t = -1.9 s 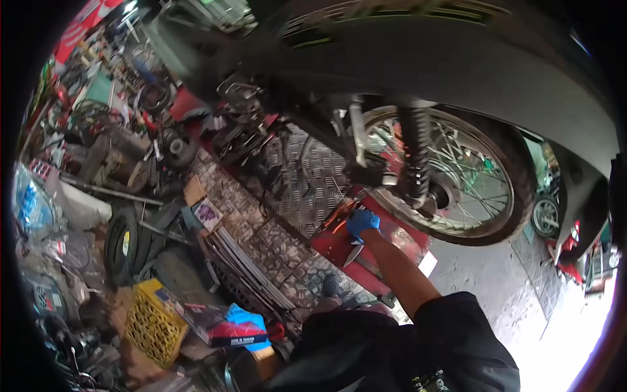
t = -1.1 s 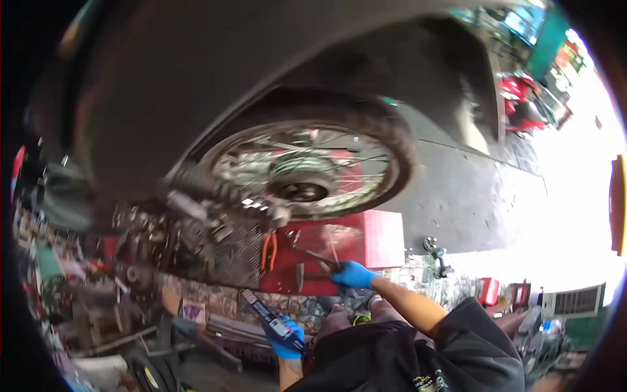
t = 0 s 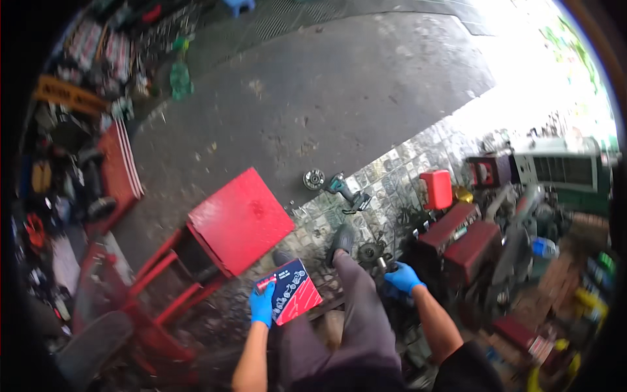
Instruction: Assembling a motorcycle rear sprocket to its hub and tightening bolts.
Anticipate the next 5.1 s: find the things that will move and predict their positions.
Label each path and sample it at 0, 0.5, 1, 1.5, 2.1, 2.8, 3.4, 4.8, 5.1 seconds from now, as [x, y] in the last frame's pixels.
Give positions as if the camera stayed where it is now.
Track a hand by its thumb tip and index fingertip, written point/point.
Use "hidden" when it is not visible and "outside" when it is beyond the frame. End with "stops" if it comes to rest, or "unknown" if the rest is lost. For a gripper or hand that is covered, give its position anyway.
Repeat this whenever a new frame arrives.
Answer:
navy and red sprocket kit box: [289, 292] [319, 232] [329, 207] [330, 204] [325, 205] [320, 218] [324, 233] [329, 216] [332, 218]
red-handled screwdriver: hidden hidden hidden [363, 205] [383, 191] [376, 224] [365, 216] [345, 203] [345, 204]
dark blue rag: [394, 289] [336, 206] [364, 185] [363, 217] stops
steel socket: [382, 264] [331, 193] [354, 184] stops
teal cordless impact wrench: [348, 193] [348, 193] [363, 167] stops
left hand: [271, 285]/[269, 283] [313, 230]/[311, 230] [324, 203]/[321, 202] [323, 203]/[321, 201] [315, 206]/[307, 197] [309, 220]/[305, 213] [313, 237]/[308, 231] [326, 218]/[324, 209] [327, 225]/[327, 216]
right hand: [387, 272]/[388, 269] [339, 201]/[338, 199] [366, 183]/[367, 181] [360, 209]/[362, 204] [378, 191]/[374, 187] [371, 225]/[374, 227] [363, 221]/[368, 220] [354, 208]/[346, 201] [353, 208]/[345, 203]

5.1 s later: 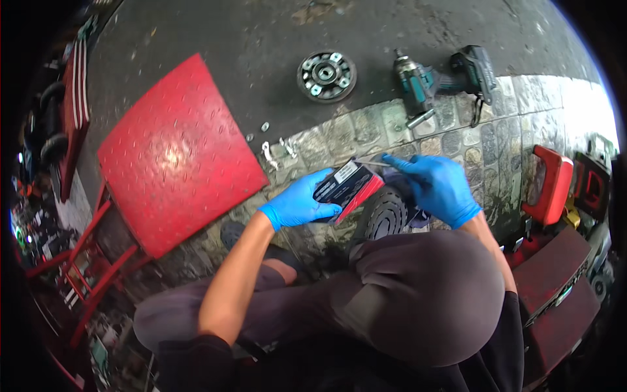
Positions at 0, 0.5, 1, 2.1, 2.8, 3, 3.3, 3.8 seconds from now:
navy and red sprocket kit box: [348, 189] [360, 188] [356, 172] [390, 176] [371, 181] [375, 183] [379, 177] [372, 172]
red-handled screwdriver: [390, 166] [403, 152] [399, 154] [455, 184] [386, 143] [395, 140] [397, 135] [391, 125]
left hand: [333, 206]/[339, 182] [335, 192]/[335, 171] [345, 182]/[340, 164] [359, 182]/[365, 163] [365, 201]/[363, 176] [357, 207]/[355, 183] [379, 201]/[371, 178] [359, 194]/[355, 172]
right hand: [407, 182]/[389, 163] [405, 166]/[380, 151] [393, 169]/[362, 148] [465, 188]/[459, 176] [375, 161]/[383, 150] [384, 152]/[384, 148] [392, 148]/[393, 149] [389, 142]/[399, 124]

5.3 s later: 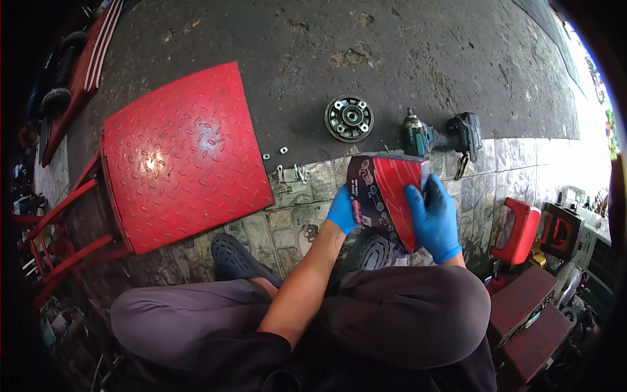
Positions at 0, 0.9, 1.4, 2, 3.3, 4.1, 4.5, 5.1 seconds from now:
navy and red sprocket kit box: [387, 201] [410, 200] [399, 200] [410, 203] [416, 187] [483, 154] [441, 142] [438, 140]
chain in blue-edged clear bag: hidden hidden hidden hidden [368, 170] [350, 186] stops
left hand: [357, 180]/[367, 181] [370, 175]/[381, 179] [373, 176]/[381, 172] [373, 168]/[387, 175] [353, 190]/[368, 191] [334, 193]/[335, 181] [332, 176]/[335, 178] [331, 178]/[333, 180]
right hand: [406, 192]/[419, 195] [440, 180]/[434, 178] [432, 194]/[432, 193] [439, 191]/[442, 193] [440, 201]/[430, 186] [479, 199]/[486, 185] [451, 170]/[461, 148] [451, 168]/[465, 153]

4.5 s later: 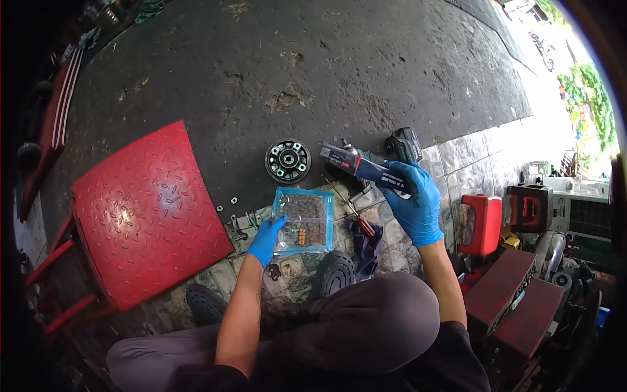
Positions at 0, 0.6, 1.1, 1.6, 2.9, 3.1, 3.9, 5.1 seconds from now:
navy and red sprocket kit box: [367, 169] [365, 167] [406, 117] [362, 127] [378, 112] [421, 160] [398, 222] [398, 222]
chain in blue-edged clear bag: [303, 221] [302, 222] [305, 221] [304, 221] [301, 224] [307, 219] [316, 231] hidden
black rear sprocket: hidden hidden hidden hidden hidden hidden [267, 207] [330, 220]
blue and clear sprocket bag: hidden hidden hidden hidden hidden hidden [263, 197] [331, 211]
small sprocket in red bag: hidden hidden hidden hidden hidden hidden [254, 223] [312, 236]
left hand: [282, 216]/[286, 217] [282, 218]/[285, 219] [282, 216]/[288, 217] [270, 210]/[285, 212] [268, 213]/[279, 212] [279, 218]/[285, 217] [240, 198]/[240, 191] [289, 237]/[289, 233]
right hand: [385, 190]/[391, 168] [385, 189]/[397, 171] [402, 171]/[388, 152] [392, 152]/[374, 145] [412, 148]/[404, 157] [440, 194]/[432, 195] [307, 204]/[308, 184] [356, 204]/[349, 206]

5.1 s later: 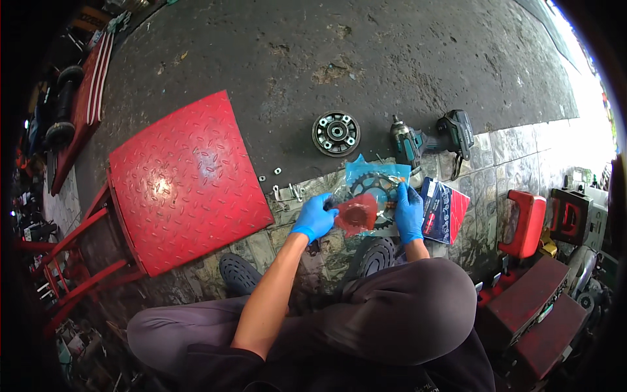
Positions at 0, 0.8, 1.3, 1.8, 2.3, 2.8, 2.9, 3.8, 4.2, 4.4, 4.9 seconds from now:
black rear sprocket: [375, 199] [350, 205] [349, 209] [333, 197] [355, 208] [374, 157] [361, 158] [336, 132] stops
blue and clear sprocket bag: [377, 189] [351, 203] [349, 207] [334, 200] [350, 215] [335, 237] stops
small sprocket in red bag: [356, 214] hidden hidden [325, 199] stops
left hand: [331, 212]/[333, 208] [356, 188]/[354, 187] [355, 190]/[361, 188] [318, 166]/[323, 173] [339, 188]/[344, 187] [331, 185]/[330, 187] [328, 165]/[329, 167] [311, 136]/[310, 138] [313, 131]/[310, 136] stops
right hand: [404, 185]/[396, 187] [368, 201]/[372, 196] [371, 199]/[372, 192] [391, 236]/[386, 229] [374, 204]/[373, 194] [405, 163]/[400, 161] [390, 160]/[386, 159] [366, 134]/[367, 132] [363, 141]/[364, 137] [364, 140]/[365, 138] [367, 137]/[369, 136]

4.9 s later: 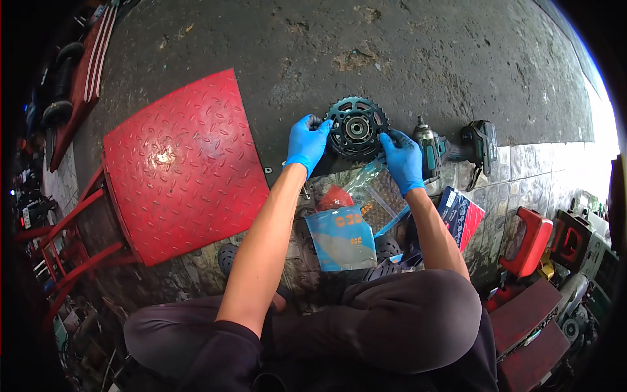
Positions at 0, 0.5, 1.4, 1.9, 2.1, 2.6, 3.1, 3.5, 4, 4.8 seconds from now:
curved metal lock plate: [302, 191] [302, 191] [360, 164] [353, 182] [355, 181] [333, 181] [340, 184] [354, 173] [354, 167] [357, 149]
curved metal lock plate: [282, 194] [282, 194] [288, 203] [292, 177] [293, 176] [283, 179] hidden hidden hidden hidden
steel bolt: hidden hidden hidden hidden hidden hidden [307, 192] [322, 165] [341, 161] [342, 145]
left hand: [329, 123]/[325, 131] [275, 176]/[269, 177] [287, 207]/[284, 199] [283, 192]/[284, 178] [283, 189]/[286, 175] [270, 187]/[273, 171] [297, 199]/[302, 192] [315, 174]/[320, 160] [334, 167]/[338, 159] [339, 144]/[337, 144]
right hand: [384, 137]/[385, 135] [348, 201]/[346, 190] [378, 179]/[375, 171] [369, 192]/[365, 186] [369, 190]/[365, 185] [351, 187]/[347, 181] [360, 192]/[355, 187] [373, 182]/[369, 177] [374, 178]/[371, 172] [377, 150]/[371, 145]

